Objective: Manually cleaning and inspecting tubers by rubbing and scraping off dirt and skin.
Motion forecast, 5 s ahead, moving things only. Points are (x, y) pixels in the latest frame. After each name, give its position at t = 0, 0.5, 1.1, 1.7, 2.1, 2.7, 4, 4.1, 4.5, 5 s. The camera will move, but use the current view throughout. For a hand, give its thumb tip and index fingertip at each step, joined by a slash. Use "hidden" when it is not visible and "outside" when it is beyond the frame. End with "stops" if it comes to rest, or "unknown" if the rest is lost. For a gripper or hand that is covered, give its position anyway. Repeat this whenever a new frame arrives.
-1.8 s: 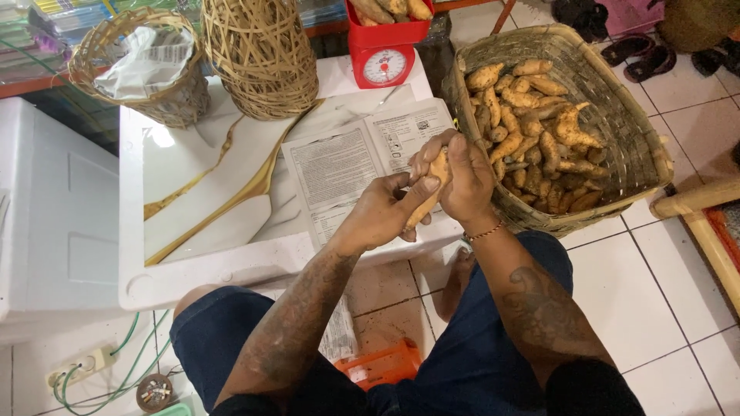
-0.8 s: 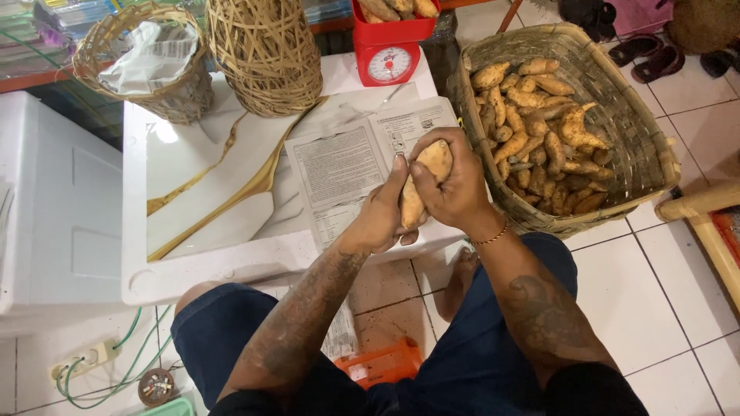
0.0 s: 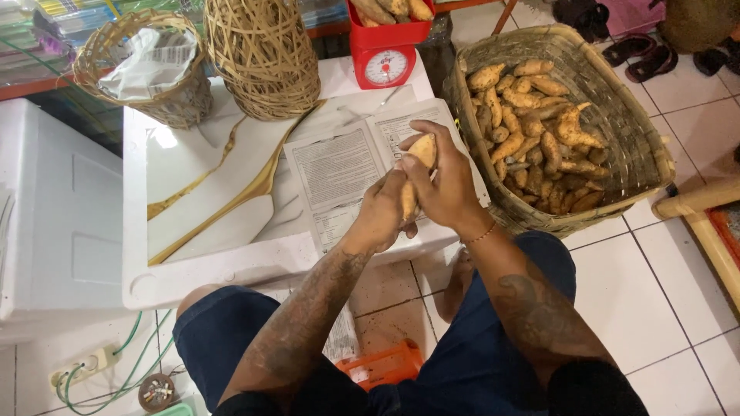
curved tan sweet potato: (416, 173) (420, 177) (425, 192) (420, 161) (397, 169) (393, 174) (393, 173) (392, 176) (399, 174) (408, 178)
left hand: (400, 161)/(417, 185) (408, 166)/(424, 178) (422, 174)/(430, 200) (413, 178)/(409, 154) (400, 155)/(397, 133) (381, 140)/(406, 139) (399, 163)/(400, 133) (394, 149)/(401, 142) (402, 164)/(403, 137) (404, 178)/(406, 139)
right hand: (406, 156)/(411, 129) (414, 153)/(417, 139) (448, 136)/(424, 155) (467, 124)/(427, 135) (412, 174)/(390, 172) (408, 168)/(387, 181) (415, 169)/(394, 174) (413, 171)/(390, 178) (422, 168)/(401, 181) (424, 171)/(404, 187)

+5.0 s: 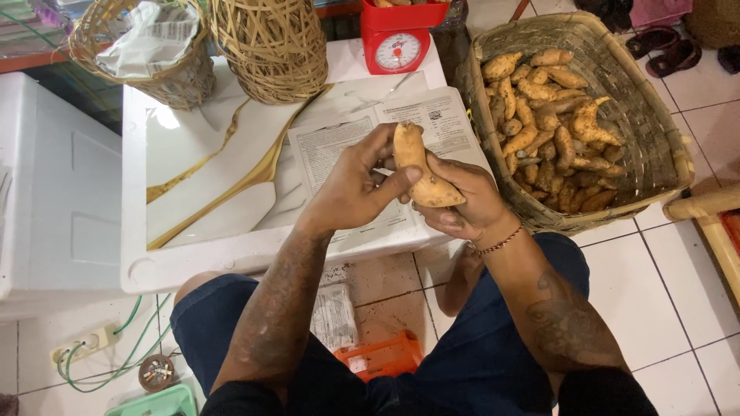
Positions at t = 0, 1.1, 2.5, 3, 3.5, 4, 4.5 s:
curved tan sweet potato: (420, 170) (406, 183) (412, 188) (408, 190) (410, 170) stops
left hand: (417, 170)/(420, 128) (406, 149)/(430, 143) (405, 145)/(436, 180) (387, 132)/(425, 176) (419, 188)/(416, 126) (431, 193)/(415, 126) (437, 195)/(416, 139)
right hand: (437, 163)/(415, 180) (392, 209)/(415, 206) (402, 218)/(417, 205) (403, 226)/(410, 201) (404, 200)/(414, 176) (409, 206)/(420, 179) (409, 227)/(419, 194)

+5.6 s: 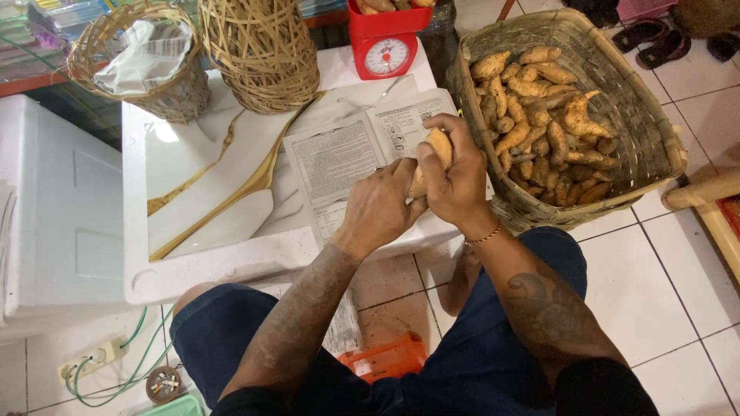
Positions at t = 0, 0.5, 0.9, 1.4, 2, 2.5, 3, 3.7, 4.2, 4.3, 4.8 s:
curved tan sweet potato: (429, 163) (416, 172) (413, 165) (407, 186) (415, 181) (414, 182) (413, 180) (416, 179) (413, 175) (407, 173) (403, 174)
left hand: (423, 198)/(412, 177) (400, 189)/(403, 169) (392, 189)/(391, 175) (398, 210)/(394, 196) (404, 217)/(392, 210) (401, 214)/(392, 209) (425, 192)/(433, 160) (392, 165)/(419, 205) (388, 153)/(416, 197) (380, 152)/(410, 193) (376, 146)/(408, 191)
right hand: (424, 148)/(424, 123) (430, 142)/(421, 156) (400, 158)/(408, 156) (415, 147)/(404, 162) (439, 130)/(404, 162) (436, 133)/(406, 165) (446, 131)/(402, 148) (450, 134)/(427, 151) (455, 130)/(421, 152) (419, 148)/(413, 147) (418, 154)/(412, 145)

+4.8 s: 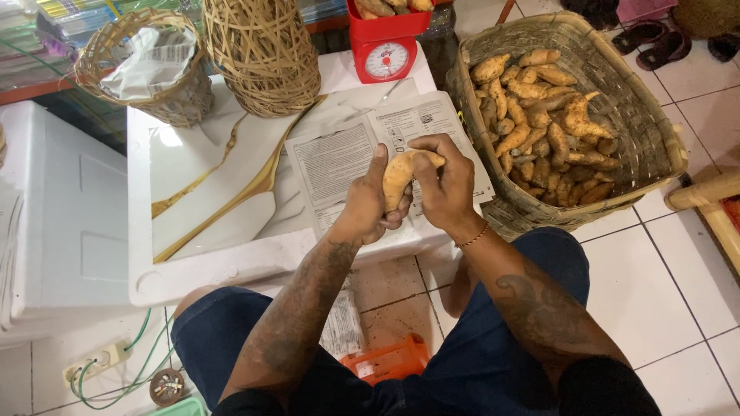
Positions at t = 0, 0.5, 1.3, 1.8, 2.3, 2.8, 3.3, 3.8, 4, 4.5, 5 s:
curved tan sweet potato: (404, 172) (406, 167) (421, 170) (420, 181) (427, 183) (398, 162) (393, 182) (395, 185) (396, 187) (392, 176) (400, 185)
left hand: (377, 144)/(409, 190) (386, 145)/(417, 180) (410, 162)/(425, 174) (409, 169)/(426, 185) (413, 174)/(420, 201) (401, 166)/(388, 127) (379, 142)/(390, 158) (379, 143)/(403, 154) (406, 168)/(411, 160) (400, 153)/(388, 159) (423, 181)/(425, 195)
right hand: (418, 152)/(412, 144) (416, 144)/(411, 138) (414, 149)/(416, 137) (442, 137)/(422, 150) (455, 126)/(423, 156) (400, 197)/(400, 162) (391, 213)/(401, 195) (396, 216)/(403, 199) (392, 212)/(399, 198) (399, 210)/(410, 200) (401, 239)/(390, 200)

